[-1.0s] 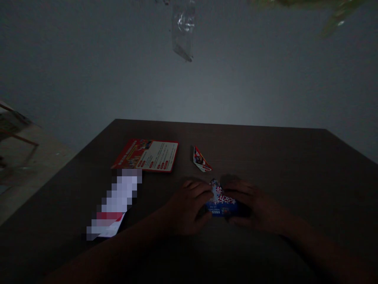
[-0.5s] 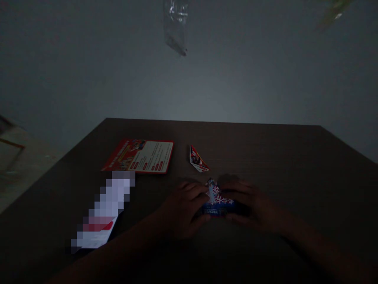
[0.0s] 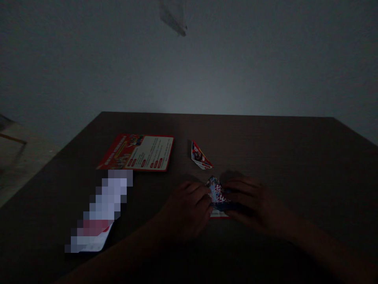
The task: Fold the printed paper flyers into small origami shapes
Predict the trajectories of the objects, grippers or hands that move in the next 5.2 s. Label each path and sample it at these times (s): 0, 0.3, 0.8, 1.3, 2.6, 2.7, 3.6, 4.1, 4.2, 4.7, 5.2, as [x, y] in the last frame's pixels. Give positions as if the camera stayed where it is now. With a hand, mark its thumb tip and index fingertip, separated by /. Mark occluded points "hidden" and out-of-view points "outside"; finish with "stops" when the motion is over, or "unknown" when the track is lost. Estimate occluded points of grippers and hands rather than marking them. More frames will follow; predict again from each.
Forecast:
left hand: [212, 209]/[215, 203] [222, 220]/[218, 204] [216, 207]/[216, 208] [217, 203]/[216, 203] [216, 200]/[205, 200] [216, 200]/[203, 200] [204, 202]/[191, 200] [201, 202]/[189, 201] [199, 202]/[188, 203] [192, 202]/[185, 202] [190, 204]/[185, 203]
right hand: [231, 213]/[222, 199] [230, 214]/[220, 203] [228, 210]/[220, 207] [225, 206]/[221, 206] [223, 201]/[232, 205] [223, 200]/[233, 205] [228, 200]/[238, 202] [233, 201]/[243, 203] [234, 200]/[243, 202] [242, 202]/[247, 201] [247, 203]/[246, 200]

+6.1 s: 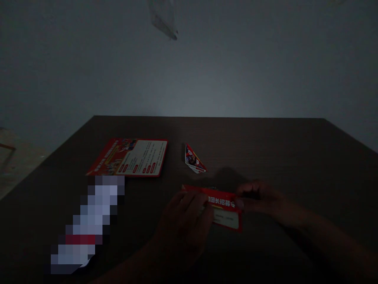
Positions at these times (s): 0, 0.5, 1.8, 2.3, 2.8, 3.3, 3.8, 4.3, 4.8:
partly folded printed flyer: [215, 207] [216, 211] [217, 199] [221, 207] [223, 208] [221, 208] [223, 208] [222, 210] [222, 212]
left hand: [204, 216]/[211, 210] [206, 220]/[214, 219] [203, 215]/[206, 199] [202, 213]/[206, 202] [202, 212]/[206, 202] [203, 213]/[206, 204] [203, 213]/[206, 202] [205, 214]/[207, 206] [206, 217]/[209, 207]
right hand: [234, 204]/[237, 209] [225, 212]/[219, 202] [240, 196]/[240, 179] [231, 194]/[225, 178] [235, 188]/[229, 175] [234, 189]/[227, 177] [235, 190]/[226, 178] [235, 190]/[226, 179] [232, 192]/[224, 184]

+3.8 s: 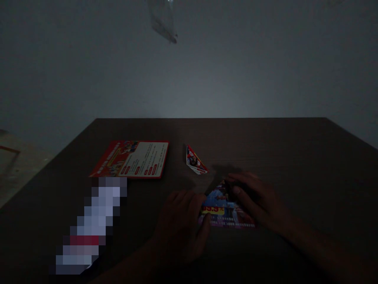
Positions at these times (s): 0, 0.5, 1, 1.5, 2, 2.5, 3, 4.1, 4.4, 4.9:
partly folded printed flyer: [224, 208] [224, 211] [224, 212] [226, 215] [225, 211] [226, 211] [226, 212] [221, 210] [218, 210] [217, 211]
left hand: [205, 214]/[208, 203] [207, 214]/[209, 206] [208, 217]/[211, 208] [208, 217]/[211, 208] [209, 217]/[211, 209] [208, 216]/[212, 208] [207, 216]/[212, 209] [211, 225]/[218, 210] [210, 226]/[216, 204] [211, 226]/[216, 204]
right hand: [237, 191]/[227, 179] [236, 190]/[228, 180] [234, 192]/[225, 184] [235, 192]/[228, 185] [236, 194]/[228, 184] [235, 194]/[227, 185] [235, 194]/[228, 186] [233, 195]/[226, 193] [232, 197]/[223, 192] [233, 197]/[223, 190]

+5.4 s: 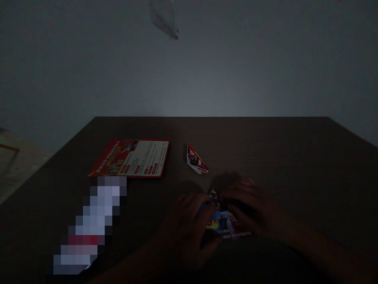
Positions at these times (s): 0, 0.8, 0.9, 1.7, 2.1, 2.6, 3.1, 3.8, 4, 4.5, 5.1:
partly folded printed flyer: [219, 219] [219, 231] [219, 231] [223, 229] [224, 229] [224, 228] [224, 229] stops
left hand: [217, 238]/[219, 208] [224, 264]/[221, 228] [220, 261]/[217, 229] [197, 227]/[199, 221] [203, 227]/[203, 225] [202, 230]/[208, 227] [205, 233]/[209, 240] [202, 227]/[202, 224] [197, 226]/[199, 223] [200, 229]/[200, 225] [201, 225]/[203, 222]
right hand: [232, 206]/[222, 199] [238, 256]/[223, 229] [235, 251]/[223, 230] [226, 247]/[212, 227] [227, 248]/[213, 227] [225, 247]/[212, 228] [224, 248]/[210, 229] [224, 250]/[211, 232] stops

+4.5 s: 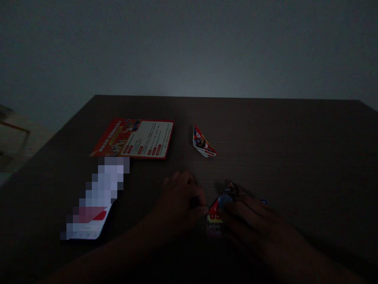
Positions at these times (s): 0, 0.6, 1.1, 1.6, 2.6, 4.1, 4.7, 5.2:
partly folded printed flyer: [230, 213] [231, 213] [230, 212] [227, 209] [232, 200] [234, 205] stops
left hand: [204, 210]/[204, 206] [205, 206]/[207, 204] [217, 196]/[215, 193] [212, 210]/[224, 196] [222, 210]/[226, 203] [248, 236]/[252, 207] [251, 238]/[254, 211] [251, 238]/[255, 210]
right hand: [229, 231]/[216, 215] [228, 230]/[215, 213] [227, 230]/[215, 216] [258, 212]/[241, 195] [262, 202]/[253, 193] [276, 231]/[255, 208] [269, 207]/[263, 192] [260, 199]/[249, 184]

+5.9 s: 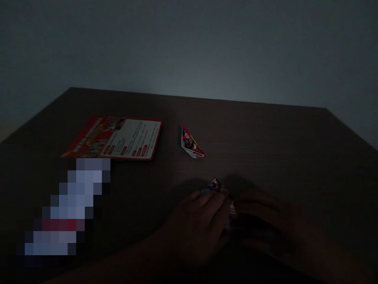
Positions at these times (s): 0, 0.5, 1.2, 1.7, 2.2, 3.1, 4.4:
partly folded printed flyer: [220, 207] [216, 207] [215, 202] [216, 200] stops
left hand: [230, 236]/[234, 205] [211, 230]/[214, 203] [204, 218]/[209, 214] [207, 215]/[207, 219] [208, 212]/[209, 216] [211, 210]/[220, 203] [204, 207]/[213, 192]
right hand: [246, 238]/[232, 214] [244, 230]/[225, 211] [242, 224]/[230, 221] [237, 223]/[227, 220] [231, 217]/[225, 214] [223, 211]/[217, 199] [228, 205]/[220, 190]

